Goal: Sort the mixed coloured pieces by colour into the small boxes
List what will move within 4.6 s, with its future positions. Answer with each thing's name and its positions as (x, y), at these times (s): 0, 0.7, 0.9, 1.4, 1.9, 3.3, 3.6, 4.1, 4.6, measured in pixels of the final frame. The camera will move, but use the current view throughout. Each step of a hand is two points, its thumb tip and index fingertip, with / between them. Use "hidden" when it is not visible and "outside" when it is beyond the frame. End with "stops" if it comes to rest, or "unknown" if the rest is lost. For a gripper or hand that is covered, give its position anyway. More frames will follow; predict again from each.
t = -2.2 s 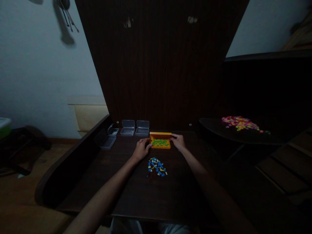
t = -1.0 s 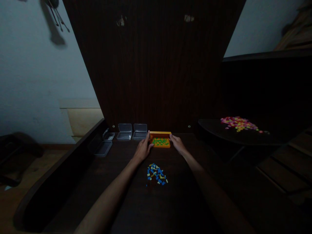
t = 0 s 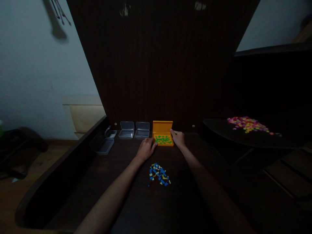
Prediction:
clear plastic hinged box: (142, 130) (142, 130) (143, 130) (143, 134) (145, 135) (162, 146) (164, 144) (161, 147) (154, 144)
left hand: (156, 144)/(156, 141) (148, 141)/(149, 135) (143, 142)/(144, 135) (143, 143)/(145, 142) (143, 148)/(149, 144) (154, 156)/(161, 154) (157, 153)/(158, 144) (159, 159)/(154, 137) (152, 154)/(146, 135)
right hand: (170, 129)/(168, 134) (173, 133)/(172, 130) (173, 136)/(173, 133) (173, 140)/(173, 136) (172, 144)/(171, 140) (163, 158)/(166, 145) (166, 156)/(170, 145) (165, 161)/(169, 146) (153, 196)/(148, 181)

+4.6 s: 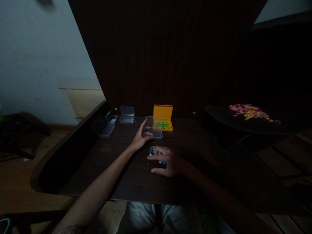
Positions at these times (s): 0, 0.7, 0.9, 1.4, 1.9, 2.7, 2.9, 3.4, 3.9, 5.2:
clear plastic hinged box: (154, 128) (155, 128) (154, 128) (154, 128) (155, 129) (160, 131) (161, 134) (156, 128) (148, 125) (149, 126)
small bunch of dark red pieces: (154, 165) (156, 166) (157, 165) (159, 161) (159, 159) (167, 137) (167, 138) (161, 133) hidden hidden
left hand: (152, 137)/(146, 120) (153, 137)/(148, 120) (154, 137)/(148, 121) (154, 137)/(148, 121) (154, 137)/(148, 121) (157, 141)/(153, 122) (160, 144)/(156, 123) (155, 137)/(149, 120) (148, 133)/(141, 118) (148, 134)/(142, 119)
right hand: (152, 171)/(148, 159) (153, 173)/(153, 166) (153, 172)/(154, 165) (155, 167)/(157, 161) (155, 165)/(157, 163) (165, 139)/(164, 136) (166, 138)/(164, 140) (171, 136)/(167, 140) (159, 160)/(159, 159) (172, 155)/(168, 155)

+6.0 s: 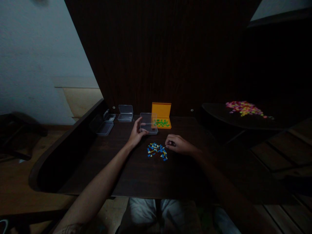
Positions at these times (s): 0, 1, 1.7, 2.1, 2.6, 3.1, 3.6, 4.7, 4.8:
right hand: (167, 146)/(166, 147) (165, 147)/(162, 148) (167, 148)/(162, 151) (166, 150)/(162, 151) (165, 151)/(163, 152) (169, 143)/(167, 146) (169, 142)/(167, 144) (156, 135)/(152, 135) (154, 140)/(151, 141)

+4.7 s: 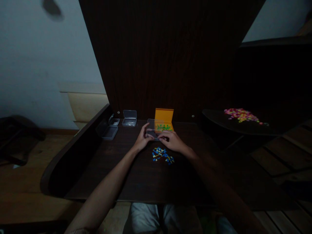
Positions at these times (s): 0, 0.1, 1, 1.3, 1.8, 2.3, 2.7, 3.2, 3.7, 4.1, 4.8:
right hand: (160, 139)/(157, 139) (159, 144)/(156, 145) (158, 147)/(156, 149) (157, 134)/(155, 135) (156, 141)/(152, 141) (156, 151)/(152, 152) (158, 149)/(154, 150) (157, 153)/(152, 152) (157, 153)/(152, 152) (157, 152)/(154, 153) (156, 152)/(155, 155)

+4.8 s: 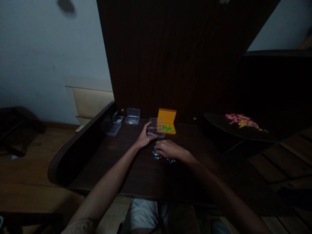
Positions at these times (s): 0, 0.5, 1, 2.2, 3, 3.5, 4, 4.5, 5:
right hand: (157, 150)/(156, 153) (160, 152)/(158, 154) (161, 135)/(157, 136) (158, 150)/(155, 149) (157, 151)/(154, 153) (157, 153)/(155, 153) (163, 134)/(160, 135) (164, 137)/(161, 138) (163, 161)/(159, 158)

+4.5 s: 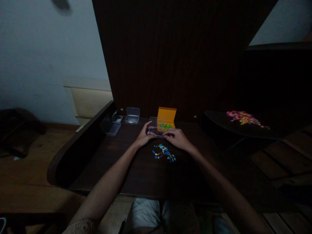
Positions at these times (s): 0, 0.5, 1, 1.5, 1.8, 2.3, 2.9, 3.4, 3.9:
right hand: (165, 136)/(162, 137) (164, 160)/(160, 157) (162, 157)/(160, 157) (162, 155)/(162, 156) (161, 155)/(161, 156) (161, 156)/(159, 155) (160, 157)/(158, 156) (159, 158)/(158, 156) (161, 138)/(159, 137)

